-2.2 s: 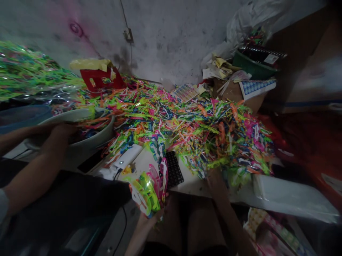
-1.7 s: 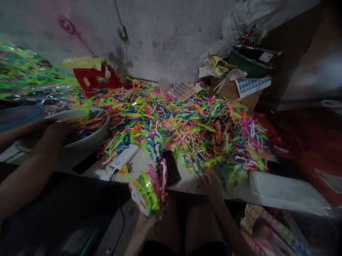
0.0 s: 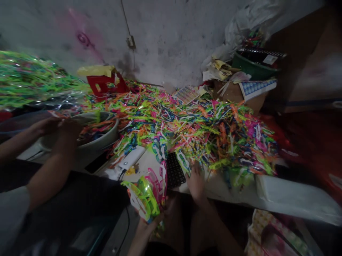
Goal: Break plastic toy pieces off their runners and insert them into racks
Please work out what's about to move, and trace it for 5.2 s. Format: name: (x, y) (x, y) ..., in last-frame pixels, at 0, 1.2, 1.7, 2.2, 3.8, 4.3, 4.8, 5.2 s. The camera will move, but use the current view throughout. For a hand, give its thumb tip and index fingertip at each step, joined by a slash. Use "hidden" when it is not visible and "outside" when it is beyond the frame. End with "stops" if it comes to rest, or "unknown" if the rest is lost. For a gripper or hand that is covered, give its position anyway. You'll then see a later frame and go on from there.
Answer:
bunch of colorful plastic toy pieces: (148, 196) (167, 195) (163, 194) (152, 197) hidden hidden (127, 197) (130, 197)
blue and white toy piece: (184, 163) (180, 179) (175, 182) (164, 185) hidden hidden hidden hidden
left hand: (163, 212)/(158, 202) (186, 209)/(181, 194) (179, 209)/(173, 198) (170, 210)/(163, 201) unknown
right hand: (189, 173)/(192, 166) (190, 201)/(187, 191) (184, 205)/(182, 204) (173, 206)/(172, 204) (168, 153)/(166, 152) (168, 154)/(165, 153) (172, 158)/(167, 154) (171, 172)/(165, 166)

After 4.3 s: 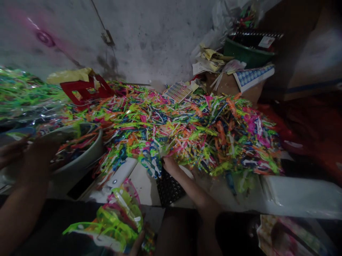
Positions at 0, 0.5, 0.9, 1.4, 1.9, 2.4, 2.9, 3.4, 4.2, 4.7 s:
bunch of colorful plastic toy pieces: hidden (115, 231) (118, 233) (116, 236) (126, 228) (116, 239) (110, 239) (110, 235) (123, 229) (114, 239)
black perforated plastic rack: (170, 186) (170, 186) (164, 190) (160, 190) (163, 188) stops
lime green and white toy piece: hidden hidden hidden hidden (126, 224) (176, 173) (164, 150) (159, 152) (155, 157) hidden
lime green and white toy piece: hidden hidden hidden hidden hidden hidden hidden hidden (139, 209) (179, 161)
right hand: (163, 164)/(160, 163) (168, 169)/(162, 164) (168, 184)/(162, 178) (164, 183)/(159, 179) (152, 251)/(146, 237) (170, 193)/(173, 193) (162, 163)/(164, 164) (164, 166)/(161, 165) (151, 235)/(153, 234) (167, 181)/(171, 182)

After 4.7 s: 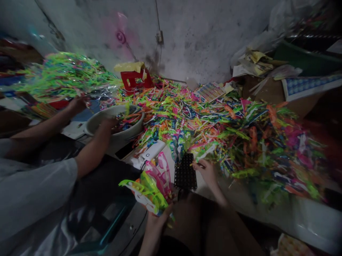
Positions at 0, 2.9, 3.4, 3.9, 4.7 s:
bunch of colorful plastic toy pieces: (152, 190) (160, 185) (152, 187) stops
pink and white toy piece: hidden (179, 171) (196, 143) (194, 145) (189, 143)
left hand: (172, 202)/(167, 193) (176, 199)/(169, 189) (170, 195)/(164, 189) (165, 193)/(158, 188) (168, 195)/(161, 190)
right hand: (194, 165)/(196, 167) (181, 200)/(180, 194) (190, 160)/(189, 159) (189, 157)/(188, 155) (187, 156)/(185, 153)

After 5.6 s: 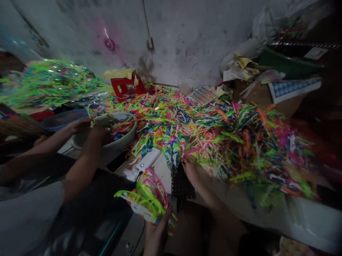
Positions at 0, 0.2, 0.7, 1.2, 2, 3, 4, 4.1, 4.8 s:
bunch of colorful plastic toy pieces: (147, 198) (150, 199) (155, 202) (149, 205) (148, 208) (146, 207) (148, 206) (146, 205) (140, 206)
pink and white toy piece: hidden (161, 187) (177, 181) (186, 157) (183, 153) stops
lime green and white toy piece: hidden hidden hidden hidden hidden hidden (166, 186) (189, 169) (193, 159)
left hand: (167, 207)/(160, 200) (170, 209)/(161, 201) (174, 209)/(167, 201) (168, 210)/(163, 206) (170, 214)/(163, 207) (167, 211)/(162, 206) (169, 212)/(165, 203) (166, 211)/(161, 201) (160, 209)/(155, 204)
right hand: (183, 163)/(181, 161) (185, 168)/(182, 165) (180, 199)/(179, 196) (181, 168)/(179, 166) (181, 168)/(179, 165) (182, 169)/(179, 165) (178, 204)/(176, 200) (182, 188)/(182, 187) (183, 168)/(185, 168)

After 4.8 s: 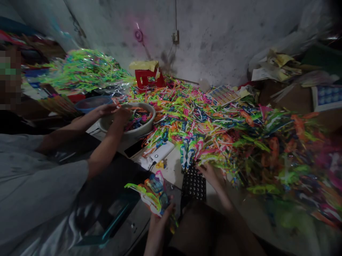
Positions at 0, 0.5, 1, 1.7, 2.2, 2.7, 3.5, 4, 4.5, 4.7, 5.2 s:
bunch of colorful plastic toy pieces: (154, 194) (154, 194) (161, 188) (161, 193) (157, 193) (156, 195) (165, 192) (160, 193) (165, 185) (165, 171) (174, 162)
lime green and white toy piece: (209, 159) (200, 152) (198, 149) hidden hidden hidden hidden hidden hidden hidden hidden
blue and white toy piece: hidden hidden (167, 186) (179, 184) (208, 157) (207, 165) (193, 157) stops
left hand: (173, 202)/(167, 195) (173, 203)/(167, 196) (179, 203)/(171, 191) (179, 205)/(175, 191) (171, 204)/(171, 196) (162, 191)/(169, 191) (157, 192)/(178, 191) (175, 203)/(172, 196) (178, 195)/(175, 189) (178, 180)/(176, 175) (184, 168)/(182, 166)
right hand: (197, 166)/(198, 166) (195, 164)/(196, 164) (194, 164)/(194, 163) (188, 199)/(189, 196) (198, 168)/(197, 169) (195, 168)/(196, 168) (191, 167)/(191, 167) (191, 167)/(191, 165) (192, 167)/(192, 166) (191, 169)/(191, 167) (191, 170)/(189, 166)

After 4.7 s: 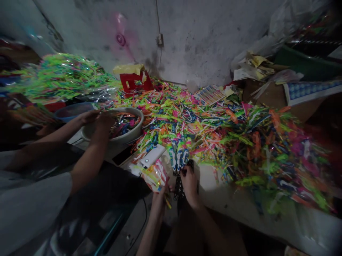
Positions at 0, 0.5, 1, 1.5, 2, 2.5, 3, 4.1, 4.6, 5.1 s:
bunch of colorful plastic toy pieces: (156, 176) (165, 165) (163, 164) (155, 174) (157, 177) (152, 179) (154, 183) stops
pink and white toy piece: hidden hidden hidden (161, 173) (174, 169) (195, 159) (192, 157) (186, 156) stops
left hand: (169, 183)/(168, 178) (175, 171)/(173, 168) (174, 170)/(173, 166) (171, 180)/(169, 176) (172, 183)/(171, 176) (166, 185)/(166, 183) (167, 190)/(168, 188) (171, 193)/(171, 190) (170, 191)/(171, 188) (169, 188)/(172, 183)
right hand: (183, 170)/(183, 168) (183, 171)/(181, 168) (184, 171)/(181, 167) (182, 173)/(180, 171) (182, 184)/(181, 182) (186, 168)/(188, 170) (186, 169)/(185, 168) (185, 169)/(185, 167) (184, 169)/(183, 168) (174, 206)/(172, 202)

